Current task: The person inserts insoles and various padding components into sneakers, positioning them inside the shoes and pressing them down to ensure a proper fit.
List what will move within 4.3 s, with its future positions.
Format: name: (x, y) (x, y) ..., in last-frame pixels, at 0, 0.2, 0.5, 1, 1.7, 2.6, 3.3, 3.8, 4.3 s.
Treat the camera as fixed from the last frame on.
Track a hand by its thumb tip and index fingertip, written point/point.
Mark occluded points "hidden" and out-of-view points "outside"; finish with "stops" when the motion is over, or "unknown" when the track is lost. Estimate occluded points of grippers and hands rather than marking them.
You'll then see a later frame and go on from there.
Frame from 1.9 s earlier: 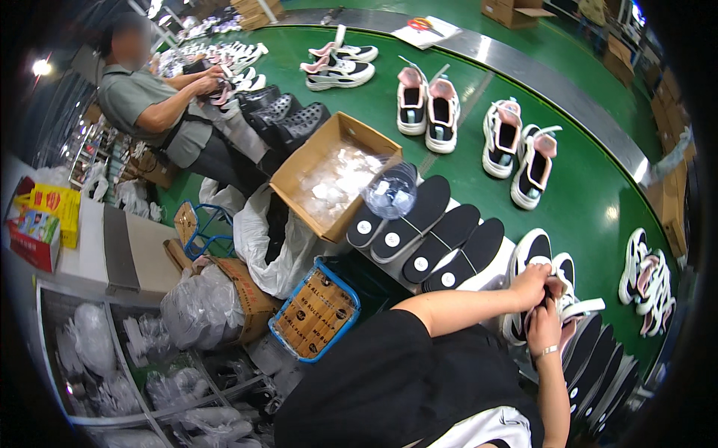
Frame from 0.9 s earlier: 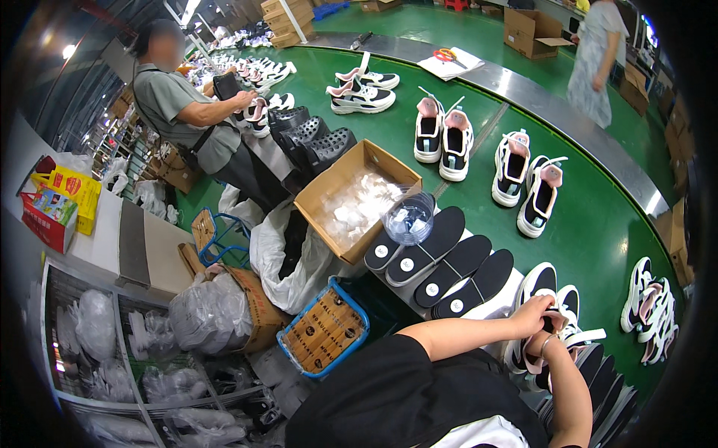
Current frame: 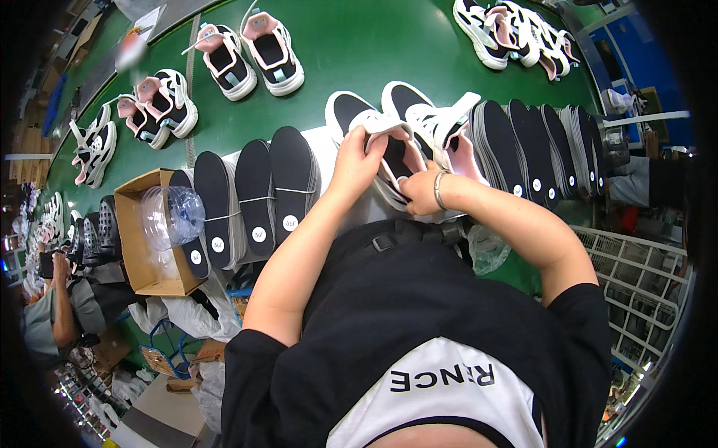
black and white sneaker with pink lining: (376, 148) (371, 150) (378, 152) (330, 144) stops
black and white sneaker with pink lining: (432, 129) (432, 129) (432, 129) (432, 129) (432, 129) (437, 153) (449, 168) (454, 178) (393, 146)
black insole: (398, 160) (345, 161) stops
black insole: (501, 146) (501, 146) (501, 146) (501, 146) (501, 146) (516, 144) (472, 188) (469, 187) hidden
left hand: (381, 139)/(384, 132) (368, 124)/(379, 137) (368, 114)/(378, 130) (424, 177)/(418, 163) (308, 169)/(291, 161) (453, 140)/(442, 118) (453, 133)/(442, 124) (456, 134)/(442, 130) (422, 140)/(419, 142)
right hand: (411, 209)/(413, 196) (391, 157)/(386, 141) (385, 132)/(381, 123) (429, 161)/(433, 161) (462, 181)/(463, 173) (541, 144)/(554, 145) (472, 176)/(476, 177) (483, 211)/(494, 190) (428, 178)/(423, 171)

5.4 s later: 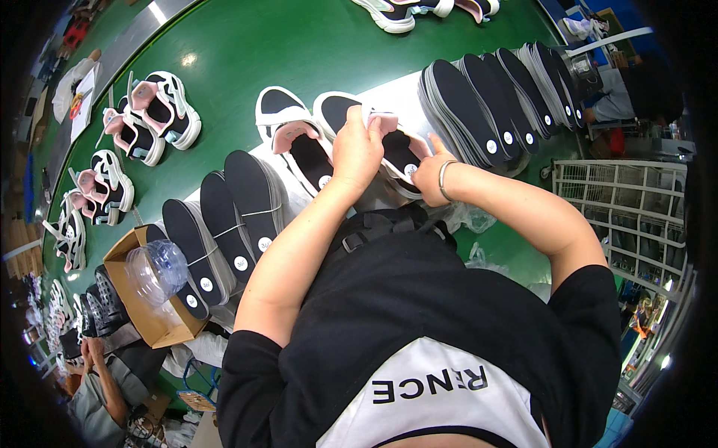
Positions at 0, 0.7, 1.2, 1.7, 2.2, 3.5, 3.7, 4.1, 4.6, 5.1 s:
black and white sneaker with pink lining: (294, 140) (294, 140) (294, 140) (308, 122) (252, 82) (192, 79) stops
black and white sneaker with pink lining: (370, 143) (372, 141) (380, 139) (387, 138) (324, 81) (240, 59) stops
black and white sneaker with pink lining: (387, 13) (387, 13) (387, 13) (387, 13) (387, 13) (387, 13) (359, 12) (357, 83) (369, 114) (369, 118)
black and white sneaker with pink lining: outside outside outside outside outside outside outside (412, 60) (422, 90) (422, 90)
black insole: (311, 160) (311, 160) (311, 160) (311, 160) (262, 86) (186, 79) stops
black insole: (398, 151) (400, 144) (408, 146) (413, 146) (321, 91) (245, 60) stops
black insole: (466, 109) (466, 109) (466, 109) (466, 109) (466, 109) (466, 109) (466, 109) (466, 109) (466, 109) (492, 62)
left hand: (378, 120)/(365, 117) (383, 122)/(373, 117) (375, 104)/(367, 113) (387, 114)/(363, 95) (294, 89)/(276, 63) (384, 153)/(372, 127) (379, 152)/(367, 126) (374, 94)/(333, 80) (377, 102)/(365, 83) (372, 87)/(357, 79)
right hand: (432, 193)/(429, 182) (409, 172)/(410, 170) (425, 185)/(427, 177) (438, 190)/(427, 188) (386, 133)/(379, 108) (406, 44)/(392, 15) (383, 35)/(386, 22) (409, 110)/(402, 92) (481, 111)/(485, 106) (504, 96)/(511, 97)

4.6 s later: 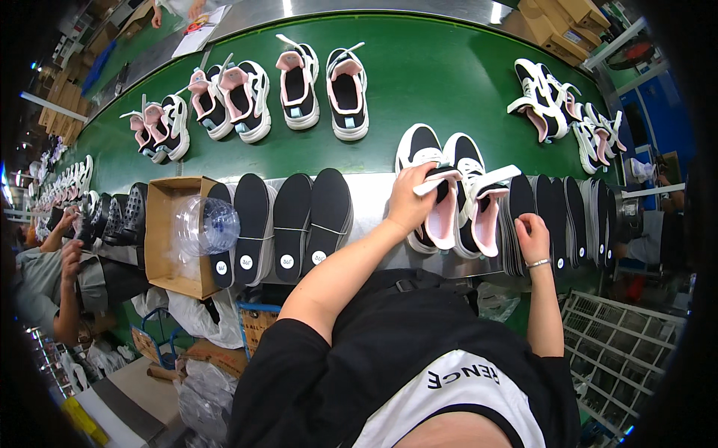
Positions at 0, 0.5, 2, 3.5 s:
black and white sneaker with pink lining: (424, 190) (422, 193) (421, 185) (417, 205)
black insole: (522, 213) (540, 187) hidden (428, 218)
left hand: (435, 185)/(432, 165) (436, 171)/(427, 159) (441, 182)/(430, 168) (408, 162)/(417, 185)
right hand: (517, 223)/(522, 219) (540, 219)/(545, 222) (445, 216)/(439, 208) (430, 181)/(425, 161)

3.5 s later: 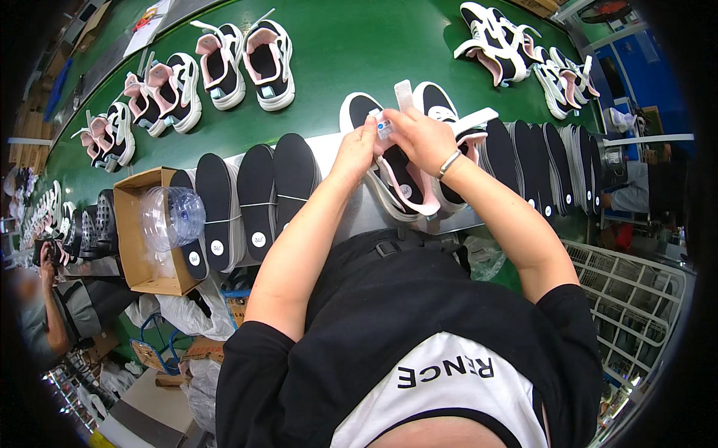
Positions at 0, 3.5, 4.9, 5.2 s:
black and white sneaker with pink lining: (387, 160) (365, 142) stops
black and white sneaker with pink lining: (447, 132) (445, 154) (443, 162) (454, 165)
black insole: (501, 157) (501, 157) (468, 167) (473, 181)
right hand: (397, 131)/(389, 111) (467, 191)/(470, 176) (464, 182)/(474, 180) (478, 205)/(497, 194)

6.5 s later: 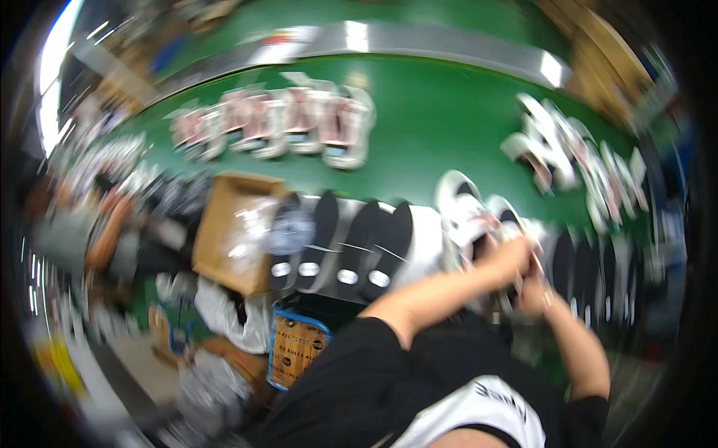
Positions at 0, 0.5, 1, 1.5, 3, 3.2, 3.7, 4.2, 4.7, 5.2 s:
black and white sneaker with pink lining: (464, 218) (464, 218) (464, 218) (464, 218) (464, 218) (464, 218) (454, 223) (453, 221) (395, 133) (367, 128)
black and white sneaker with pink lining: (514, 241) (503, 259) (503, 253) (513, 262) (505, 262) (507, 260) (499, 257) (500, 261) (444, 155) (412, 131)
black and white sneaker with pink lining: (541, 146) (541, 146) (541, 146) (541, 146) (541, 146) (541, 146) (541, 146) (541, 146) (541, 146) (514, 134)
black insole: (466, 241) (466, 241) (466, 241) (466, 241) (466, 241) (466, 241) (466, 241) (466, 241) (410, 130) (389, 123)
black insole: hidden (507, 278) (508, 269) (508, 282) (508, 282) (508, 282) (509, 268) (506, 282) (451, 163) (434, 130)
left hand: (524, 262)/(529, 258) (498, 248)/(496, 241) (520, 239)/(515, 240) (522, 223)/(516, 240) (509, 271)/(512, 266) (287, 198)/(285, 190) (474, 270)/(473, 246) (502, 280)/(485, 225) (438, 146)/(427, 117) (474, 263)/(471, 231)
right hand: (518, 295)/(511, 280) (577, 273)/(573, 264) (506, 307)/(506, 304) (524, 249)/(524, 236) (539, 283)/(538, 273) (529, 288)/(523, 286) (496, 284)/(494, 282) (524, 286)/(528, 282) (518, 237)/(519, 228) (521, 180)/(513, 168)

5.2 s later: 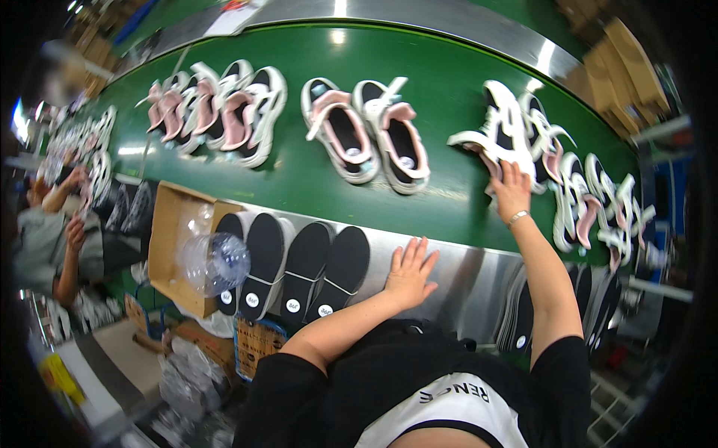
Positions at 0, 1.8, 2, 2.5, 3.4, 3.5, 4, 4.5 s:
black and white sneaker with pink lining: (503, 134) (444, 268) (424, 262) (424, 260) (433, 254) (432, 257) (430, 261) (423, 261)
black insole: hidden (534, 288) (555, 284) hidden hidden hidden hidden (449, 273)
left hand: (435, 285)/(435, 251) (460, 227)/(453, 224) (450, 247)/(464, 236) (462, 243)/(457, 226) (456, 244)/(462, 219) (457, 242)/(460, 219) (453, 244)/(460, 225) (443, 243)/(442, 224)
right hand: (502, 193)/(495, 178) (519, 300)/(532, 299) (544, 301)/(547, 305) (455, 270)/(458, 259) (461, 275)/(455, 263) (463, 280)/(456, 267) (455, 286)/(449, 271) (435, 315)/(441, 271)

